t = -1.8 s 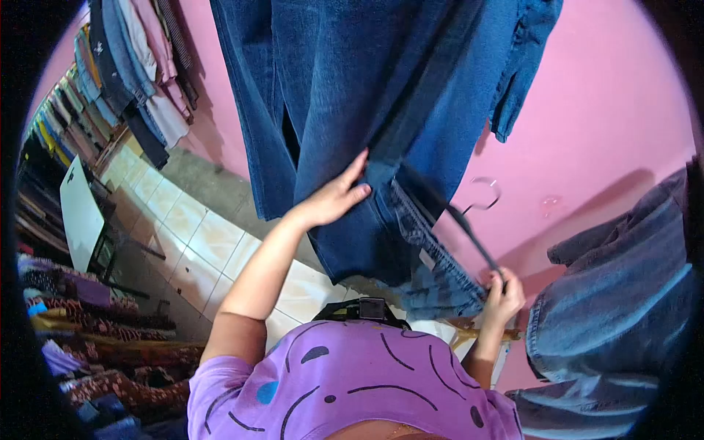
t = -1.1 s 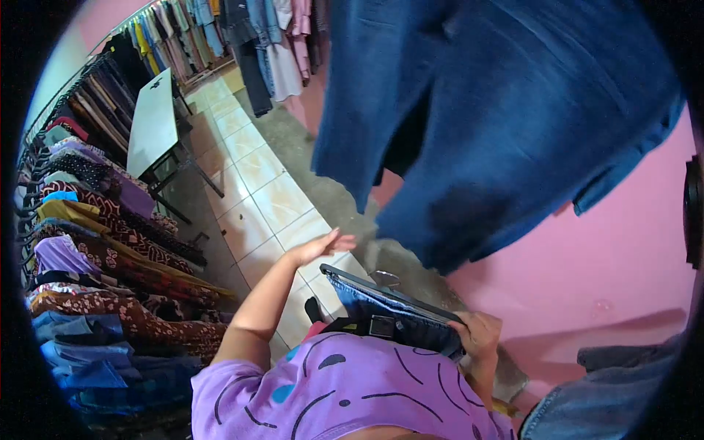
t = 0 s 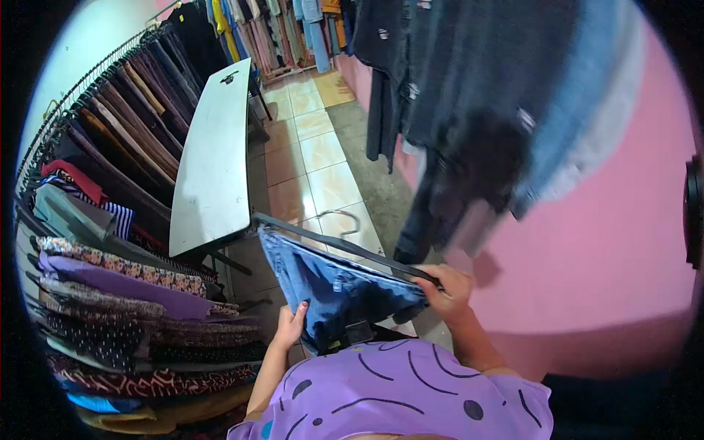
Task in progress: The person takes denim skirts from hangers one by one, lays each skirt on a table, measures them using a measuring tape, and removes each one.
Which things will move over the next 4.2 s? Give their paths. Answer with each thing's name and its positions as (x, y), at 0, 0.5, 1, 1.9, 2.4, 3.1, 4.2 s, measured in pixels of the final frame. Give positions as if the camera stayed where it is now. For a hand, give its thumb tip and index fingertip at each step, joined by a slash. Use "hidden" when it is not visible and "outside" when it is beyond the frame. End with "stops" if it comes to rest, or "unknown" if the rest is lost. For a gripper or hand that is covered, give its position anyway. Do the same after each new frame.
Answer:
light blue denim skirt on clip hanger: (339, 293) (291, 182) (278, 107) (217, 96) (235, 132) stops
black retractable tape measure with strap: (229, 80) (229, 80) (229, 80) (229, 80) (229, 80) (230, 85) (206, 109)
left hand: (303, 303)/(306, 308) (254, 184)/(261, 195) (235, 125)/(239, 131) (200, 117)/(201, 122) (237, 126)/(225, 131) (236, 128)/(224, 133) (207, 125)/(206, 128)
right hand: (414, 280)/(421, 271) (321, 125)/(324, 119) (303, 46)/(305, 44) (196, 54)/(197, 52) (224, 107)/(218, 106) (230, 88)/(230, 84) (209, 112)/(205, 114)

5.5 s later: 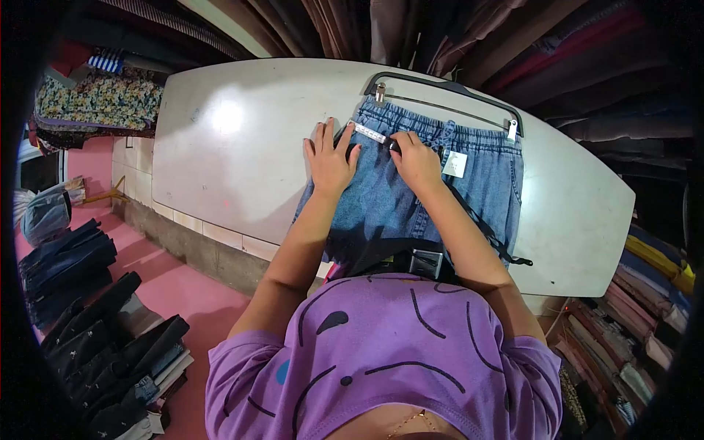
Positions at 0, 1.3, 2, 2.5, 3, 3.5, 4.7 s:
black retractable tape measure with strap: (394, 145) (464, 165) (517, 178) (537, 181) (537, 180) (537, 180) (583, 257)
right hand: (393, 153)/(397, 140) (461, 170)/(464, 157) (511, 183)/(514, 169) (530, 186)/(531, 173) (530, 185)/(531, 173) (529, 186)/(530, 173) (578, 255)/(585, 250)

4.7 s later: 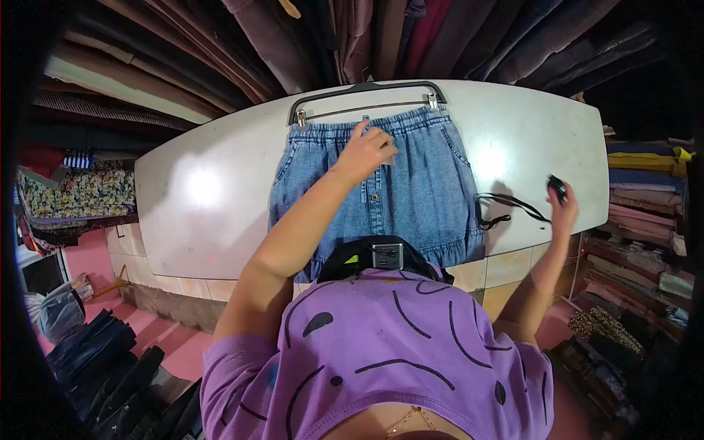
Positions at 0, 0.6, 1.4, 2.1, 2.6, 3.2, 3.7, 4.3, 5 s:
light blue denim skirt on clip hanger: (376, 192) (376, 192) (376, 192) (378, 198) (442, 112) (358, 165) stops
black retractable tape measure with strap: (557, 188) (535, 282) (482, 286) (483, 283) (539, 270) (609, 246) (525, 257) (527, 279) (304, 242)
left hand: (380, 156)/(397, 147) (365, 151)/(367, 144) (367, 100)/(376, 84) (304, 110)/(298, 116) (133, 217)/(150, 216) (191, 261)/(200, 263) (236, 243)/(215, 237) unknown
right hand: (551, 189)/(557, 181) (540, 278)/(541, 274) (483, 273)/(484, 268) (489, 268)/(485, 269) unknown

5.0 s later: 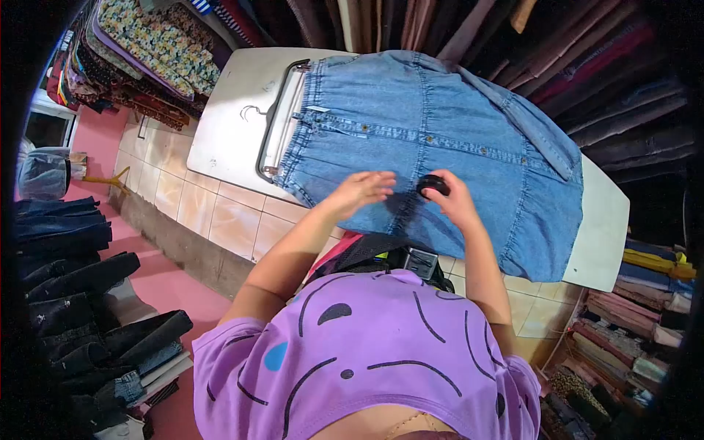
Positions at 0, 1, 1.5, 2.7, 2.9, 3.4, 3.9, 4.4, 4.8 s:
black retractable tape measure with strap: (432, 186) (361, 156) (369, 157) (489, 196) (509, 202) (545, 215) (569, 230) (581, 236) (584, 237)
left hand: (379, 173)/(387, 172) (297, 136)/(293, 133) (311, 159)/(297, 137) (315, 164)/(309, 140) (313, 161)/(300, 137) (313, 161)/(299, 137) unknown
right hand: (427, 191)/(430, 178) (359, 162)/(363, 150) (368, 163)/(372, 151) (485, 201)/(491, 191) (505, 208)/(511, 198) (540, 219)/(546, 211) (566, 235)/(570, 226) (577, 241)/(581, 233) (581, 242)/(583, 233)

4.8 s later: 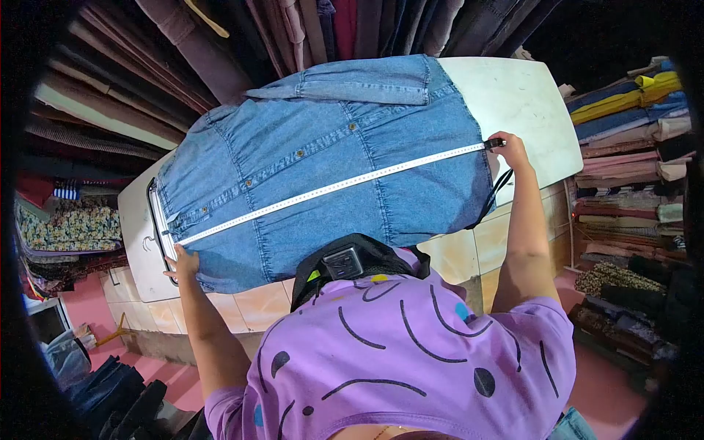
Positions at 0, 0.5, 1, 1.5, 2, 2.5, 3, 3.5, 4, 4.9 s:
light blue denim skirt on clip hanger: (319, 176) (319, 176) (319, 176) (319, 176) (319, 176) (319, 176) (312, 169) (215, 276) (174, 372) (194, 343)
black retractable tape measure with strap: (495, 143) (496, 141) (495, 142) (494, 143) (494, 143) (490, 142) (605, 75) (472, 115) (422, 125) (422, 125)

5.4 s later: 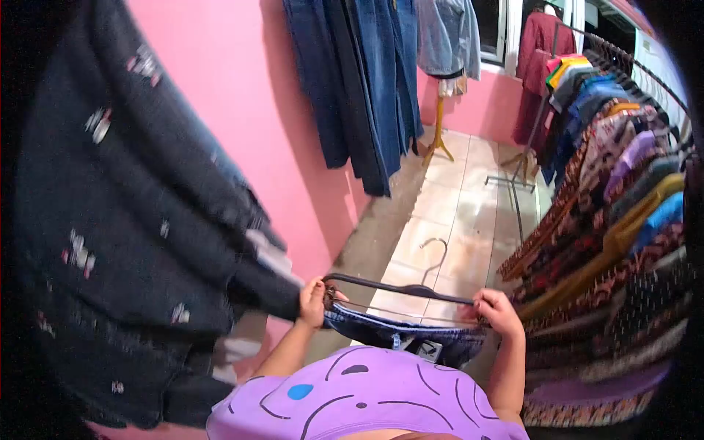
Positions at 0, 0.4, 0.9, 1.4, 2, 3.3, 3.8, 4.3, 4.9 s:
light blue denim skirt on clip hanger: (401, 335) (445, 247) (459, 163) (466, 114) (447, 79) hidden hidden (314, 43) (326, 36)
bunch of dark blue jeans: (357, 77) (357, 77) (357, 77) (357, 77) (330, 51) hidden hidden (311, 31) (281, 62)
left hand: (318, 281)/(333, 281) (404, 144)/(410, 154) (413, 97)/(413, 101) (422, 36)/(419, 34) (394, 28)/(387, 23) unknown
right hand: (475, 304)/(471, 307) (519, 201)/(517, 208) (518, 108)/(517, 112) (484, 75)/(483, 79) (448, 49)/(449, 51) unknown

